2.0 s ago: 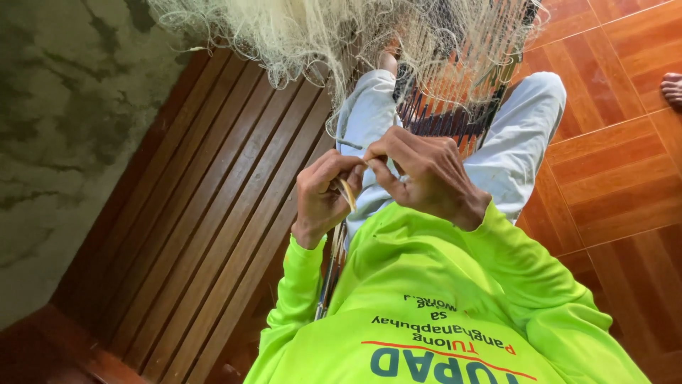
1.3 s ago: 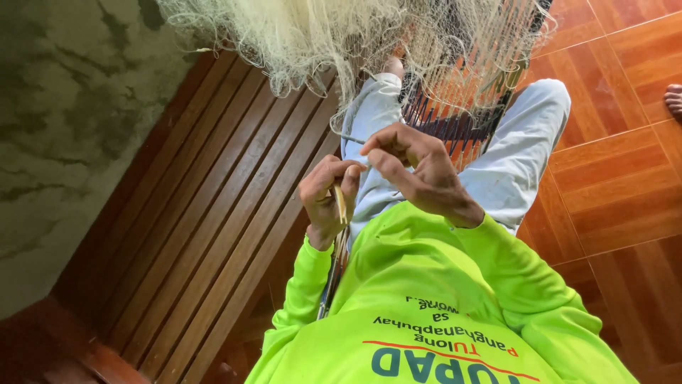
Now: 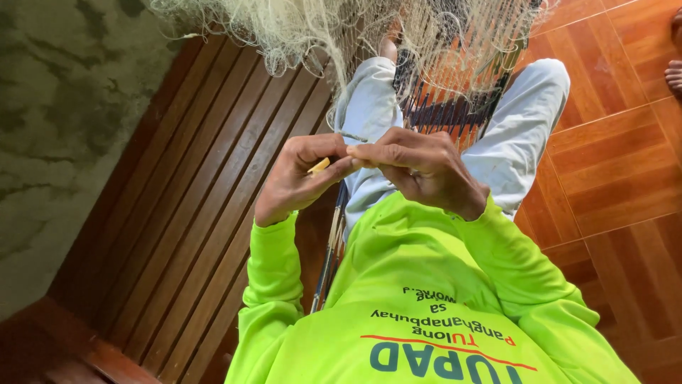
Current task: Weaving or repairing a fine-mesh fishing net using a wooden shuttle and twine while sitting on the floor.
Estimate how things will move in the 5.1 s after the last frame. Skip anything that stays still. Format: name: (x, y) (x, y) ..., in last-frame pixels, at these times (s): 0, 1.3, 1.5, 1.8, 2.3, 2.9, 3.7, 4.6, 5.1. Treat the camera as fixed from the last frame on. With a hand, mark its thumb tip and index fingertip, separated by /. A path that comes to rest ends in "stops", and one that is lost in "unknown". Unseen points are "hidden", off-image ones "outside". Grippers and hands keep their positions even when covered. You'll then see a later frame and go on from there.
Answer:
wooden netting shuttle: (320, 166) (328, 186) (327, 184) (323, 182) (316, 186) (300, 189) (315, 166) (302, 163) (295, 170)
left hand: (356, 159)/(354, 175) (363, 161)/(371, 168) (361, 161)/(369, 168) (353, 154)/(364, 157) (350, 149)/(348, 134) (328, 155)/(343, 151) (362, 136)/(353, 169) (357, 130)/(356, 124) (350, 134)/(350, 127)
right hand: (375, 154)/(351, 149) (375, 149)/(358, 135) (373, 152)/(363, 150) (371, 151)/(367, 150) (377, 125)/(375, 122) (385, 115)/(387, 113) (387, 129)/(387, 125) (380, 137)/(380, 134) (417, 173)/(415, 166)

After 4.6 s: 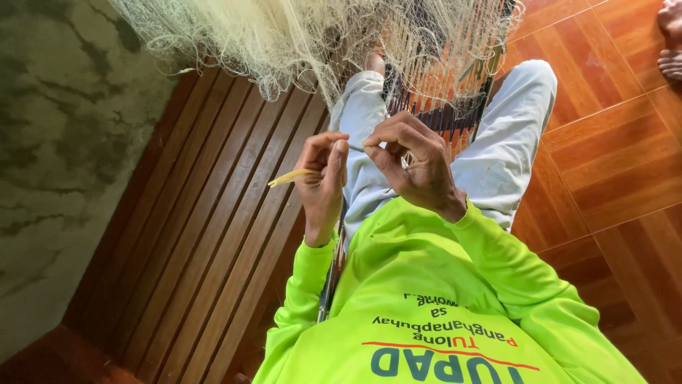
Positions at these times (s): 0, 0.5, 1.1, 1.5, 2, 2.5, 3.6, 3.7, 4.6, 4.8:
wooden netting shuttle: (294, 176) (288, 183) (285, 190) (285, 194) (291, 200) (294, 199) (323, 198) (331, 199) (409, 220) (392, 217)
small metal scissors: hidden (403, 185) (414, 186) (424, 175) (379, 175) (374, 173) (405, 185) stops
white fine-mesh fishing net: (315, 39) (315, 39) (315, 39) (315, 39) (315, 39) (315, 39) (315, 39) (315, 39) (315, 39) (289, 3)
left hand: (345, 141)/(344, 136) (339, 145)/(339, 139) (335, 152)/(336, 145) (336, 152)/(334, 148) (346, 158)/(344, 154) (351, 160)/(348, 155) (329, 169)/(338, 134) (340, 174)/(333, 129) (312, 120)/(360, 109) (305, 124)/(324, 117)
right hand: (368, 146)/(367, 144) (410, 178)/(407, 172) (433, 191)/(418, 179) (437, 200)/(432, 171) (392, 199)/(389, 168) (385, 187)/(383, 162) (398, 192)/(393, 160) (378, 212)/(376, 180) (414, 215)/(391, 205) (398, 204)/(387, 198)

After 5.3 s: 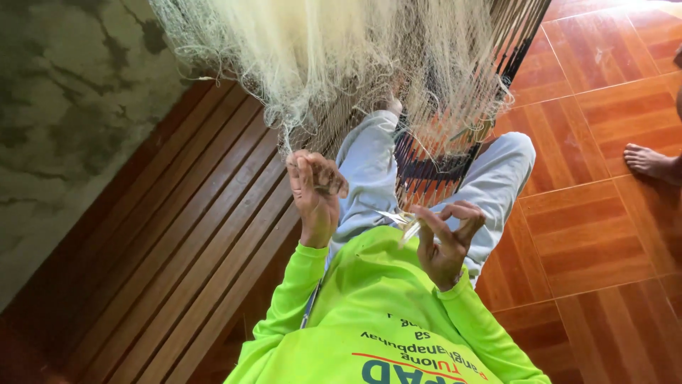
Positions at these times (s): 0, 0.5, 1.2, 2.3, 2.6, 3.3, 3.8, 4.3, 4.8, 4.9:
wooden netting shuttle: (412, 229) (444, 221) (429, 221) (405, 211) (400, 215) (458, 185) (562, 234) (526, 182) (510, 266) (490, 288)
white fine-mesh fishing net: (325, 59) (362, 68) stops
left hand: (298, 161)/(309, 157) (336, 156)/(322, 132) (394, 212)/(394, 200) (394, 205)/(391, 194) (394, 196)/(385, 193) (394, 202)/(365, 210) (381, 190)/(379, 180) (369, 186)/(353, 212) (370, 171)/(352, 146) (361, 158)/(359, 143)
right hand: (422, 214)/(411, 207) (443, 222)/(436, 214) (432, 221)/(419, 209) (417, 229)/(395, 218) (416, 231)/(395, 231) (449, 207)/(431, 209) (536, 228)/(528, 213) (532, 201)/(534, 178) (533, 260)/(497, 264) (498, 285)/(466, 289)

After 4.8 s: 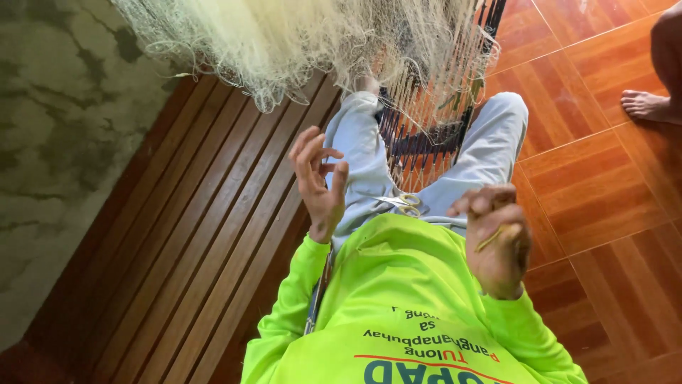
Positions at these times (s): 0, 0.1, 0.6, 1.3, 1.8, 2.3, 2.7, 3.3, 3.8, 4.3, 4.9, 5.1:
wooden netting shuttle: (497, 236) (477, 263) (426, 240) (380, 138) (411, 144) (419, 147) (417, 151) (411, 149) (437, 168) (416, 200) (395, 233) (387, 244)
white fine-mesh fishing net: (307, 43) (307, 43) (296, 41) (281, 49) (275, 57) (294, 43) (298, 40) (300, 40) (280, 44) (266, 55) (293, 35) (295, 27)
left hand: (344, 158)/(322, 134) (336, 144)/(333, 129) (302, 116)/(316, 109) (292, 160)/(298, 163) (290, 158)/(298, 151) (295, 149)/(303, 155) (322, 159)/(326, 161) (303, 162)/(312, 170) (285, 166)/(307, 170) (297, 171)/(300, 171) (315, 172)/(310, 172) (317, 173)/(311, 171)
right hand: (518, 227)/(483, 235) (484, 259)/(454, 266) (438, 247)/(419, 245) (359, 149)/(348, 148) (377, 140)/(370, 141) (385, 142)/(377, 141) (383, 146)/(375, 146) (378, 149)/(371, 150) (428, 164)/(408, 155) (469, 205)/(428, 219) (406, 241)/(396, 242) (398, 247)/(390, 258)

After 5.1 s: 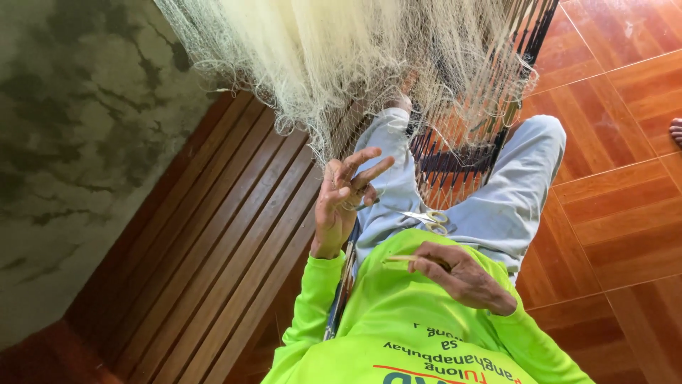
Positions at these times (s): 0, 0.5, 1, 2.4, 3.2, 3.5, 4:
wooden netting shuttle: (409, 258) (437, 232) (411, 225) (415, 251) (407, 261) (416, 221) (392, 204)
left hand: (346, 186)/(340, 184) (352, 190)/(342, 185) (360, 191)/(344, 187) (358, 191)/(343, 186) (358, 193)/(344, 183) stops
right hand: (421, 262)/(412, 272) (433, 232)/(419, 222) (423, 225)/(417, 224) (416, 251)/(407, 252) (410, 265)/(404, 261) (415, 227)/(405, 220) (402, 208)/(393, 203)

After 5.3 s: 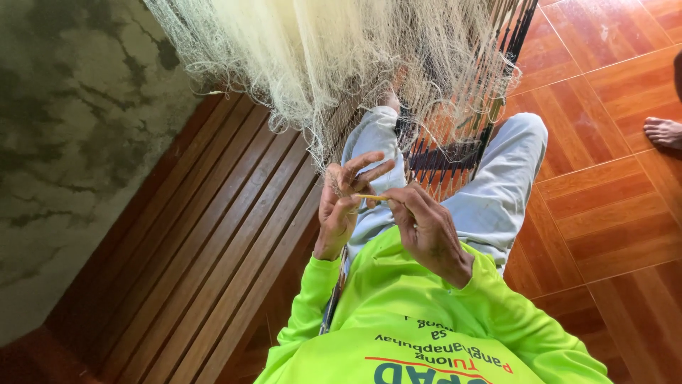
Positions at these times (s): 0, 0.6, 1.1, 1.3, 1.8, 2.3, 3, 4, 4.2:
wooden netting shuttle: (375, 197) (353, 204) (372, 259) (388, 281) (473, 227) (401, 248) (429, 193) (364, 133) (388, 190)
left hand: (358, 194)/(348, 184) (357, 192)/(353, 186) (354, 187)/(345, 185) (353, 187)/(343, 187) (349, 188)/(341, 186) (350, 186)/(340, 186) (355, 186)/(341, 183) (345, 174)/(330, 185) (344, 173)/(330, 182)
right hand: (392, 200)/(381, 194) (364, 203)/(357, 195) (368, 261)/(362, 256) (378, 266)/(364, 269) (477, 231)/(458, 224) (413, 252)/(398, 255) (443, 201)/(417, 205) (390, 137)/(393, 141) (415, 190)/(407, 196)

